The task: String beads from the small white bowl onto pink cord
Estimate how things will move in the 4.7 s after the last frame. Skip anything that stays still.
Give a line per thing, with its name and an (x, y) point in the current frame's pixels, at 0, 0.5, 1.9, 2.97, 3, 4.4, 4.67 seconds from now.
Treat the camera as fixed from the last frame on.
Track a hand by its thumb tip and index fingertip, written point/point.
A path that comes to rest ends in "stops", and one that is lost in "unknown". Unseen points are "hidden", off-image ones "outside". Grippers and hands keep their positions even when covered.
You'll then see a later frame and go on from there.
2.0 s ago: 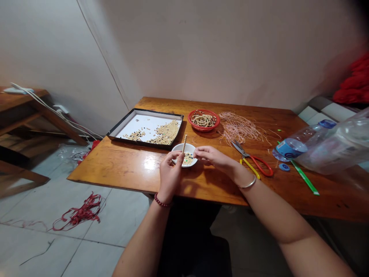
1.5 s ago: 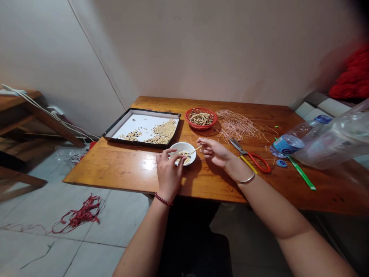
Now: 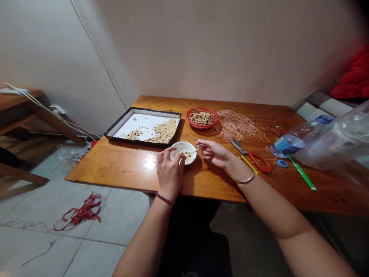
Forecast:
pink cord strung with beads: (195, 151) (195, 151) (192, 150) (186, 152) stops
left hand: (185, 158)/(185, 157) (184, 158)/(185, 158) (180, 156)/(179, 155) (174, 153)/(175, 156) stops
right hand: (198, 142)/(198, 145) (199, 142)/(199, 145) (197, 145)/(201, 144) (192, 151)/(192, 151) stops

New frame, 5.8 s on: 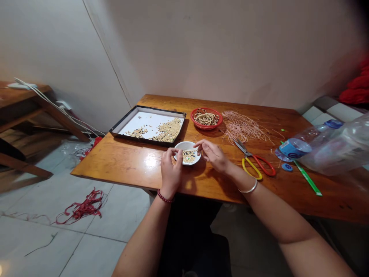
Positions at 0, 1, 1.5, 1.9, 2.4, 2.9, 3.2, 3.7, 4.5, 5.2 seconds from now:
left hand: (182, 152)/(181, 154) (177, 151)/(178, 154) (181, 151)/(181, 154) (185, 152)/(184, 153) (180, 150)/(180, 153) (190, 154)/(187, 152) (186, 153)/(184, 153) (187, 153)/(183, 151) (184, 155)/(183, 153) (190, 156)/(190, 154)
right hand: (202, 144)/(194, 148) (207, 145)/(204, 151) (197, 150)/(194, 154) (195, 151)/(195, 157) (195, 150)/(193, 156) (195, 150)/(195, 158) (197, 148)/(191, 156) (194, 152)/(195, 159) (200, 146)/(194, 156) (193, 154)/(193, 159)

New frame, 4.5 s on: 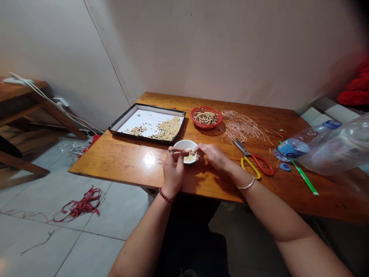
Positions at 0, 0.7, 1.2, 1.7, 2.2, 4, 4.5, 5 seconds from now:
pink cord strung with beads: (187, 151) (188, 151) (187, 151) (202, 156) (211, 155) (225, 156) stops
drink cup with straw in clear plastic bag: (338, 148) (338, 148) (338, 148) (338, 148) (338, 148) (348, 145) outside outside
left hand: (183, 153)/(183, 151) (189, 154)/(189, 153) (185, 152)/(183, 152) (181, 148)/(179, 148) (181, 145)/(176, 146) (194, 149)/(190, 149) (197, 150)/(192, 150) (198, 151)/(193, 151)
right hand: (199, 145)/(193, 155) (192, 152)/(192, 158) (195, 151)/(194, 156) (199, 153)/(203, 158) (208, 154)/(209, 157) (325, 142)/(353, 140) (360, 173)/outside (297, 267)/(294, 241)

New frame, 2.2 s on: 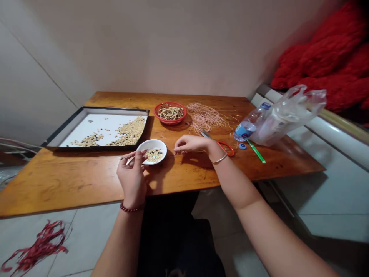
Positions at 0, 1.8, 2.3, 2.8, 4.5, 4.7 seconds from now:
pink cord strung with beads: (180, 153) (194, 151) stops
drink cup with straw in clear plastic bag: (279, 122) (279, 123) (331, 134) (239, 262) hidden (292, 192)
left hand: (142, 151)/(139, 152) (156, 153)/(154, 153) (160, 152)/(156, 153) (162, 153)/(158, 154) stops
right hand: (175, 153)/(178, 156) (265, 123)/(282, 118) (284, 145)/(322, 128) (244, 242)/(235, 223) unknown

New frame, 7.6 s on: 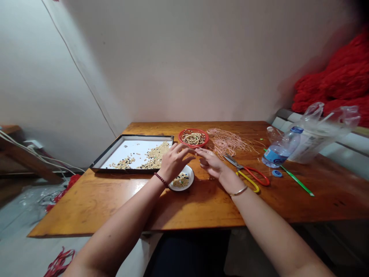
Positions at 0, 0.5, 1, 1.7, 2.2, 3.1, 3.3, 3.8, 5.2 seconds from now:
pink cord strung with beads: (211, 178) (214, 177) (211, 176) (210, 176) (210, 176) (211, 175) (211, 175) (211, 175) (208, 170)
left hand: (193, 157)/(192, 151) (190, 167)/(183, 164) (187, 173)/(188, 171) (190, 174)/(187, 174) (188, 174)/(188, 174) (194, 157)/(193, 158) (194, 157)/(192, 159) (193, 160)/(192, 160) (193, 160)/(188, 157)
right hand: (197, 151)/(195, 151) (204, 143)/(203, 146) (197, 151)/(194, 153) (198, 152)/(195, 155) (196, 153)/(195, 157) (195, 156)/(195, 160) (195, 157)/(195, 160) (194, 160)/(197, 164) (196, 159)/(198, 160)

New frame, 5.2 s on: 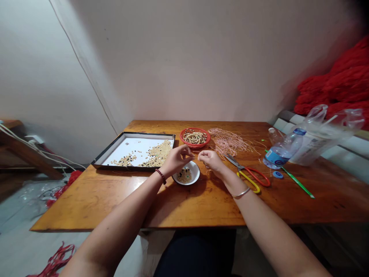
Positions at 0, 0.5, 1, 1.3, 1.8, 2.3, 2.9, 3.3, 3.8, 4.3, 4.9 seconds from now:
right hand: (198, 158)/(199, 159) (198, 157)/(197, 159) (198, 155)/(208, 158) (198, 156)/(208, 159) (198, 158)/(207, 160) (199, 158)/(208, 160) (200, 158)/(208, 160) (199, 159)/(207, 161) (201, 158)/(208, 159) stops

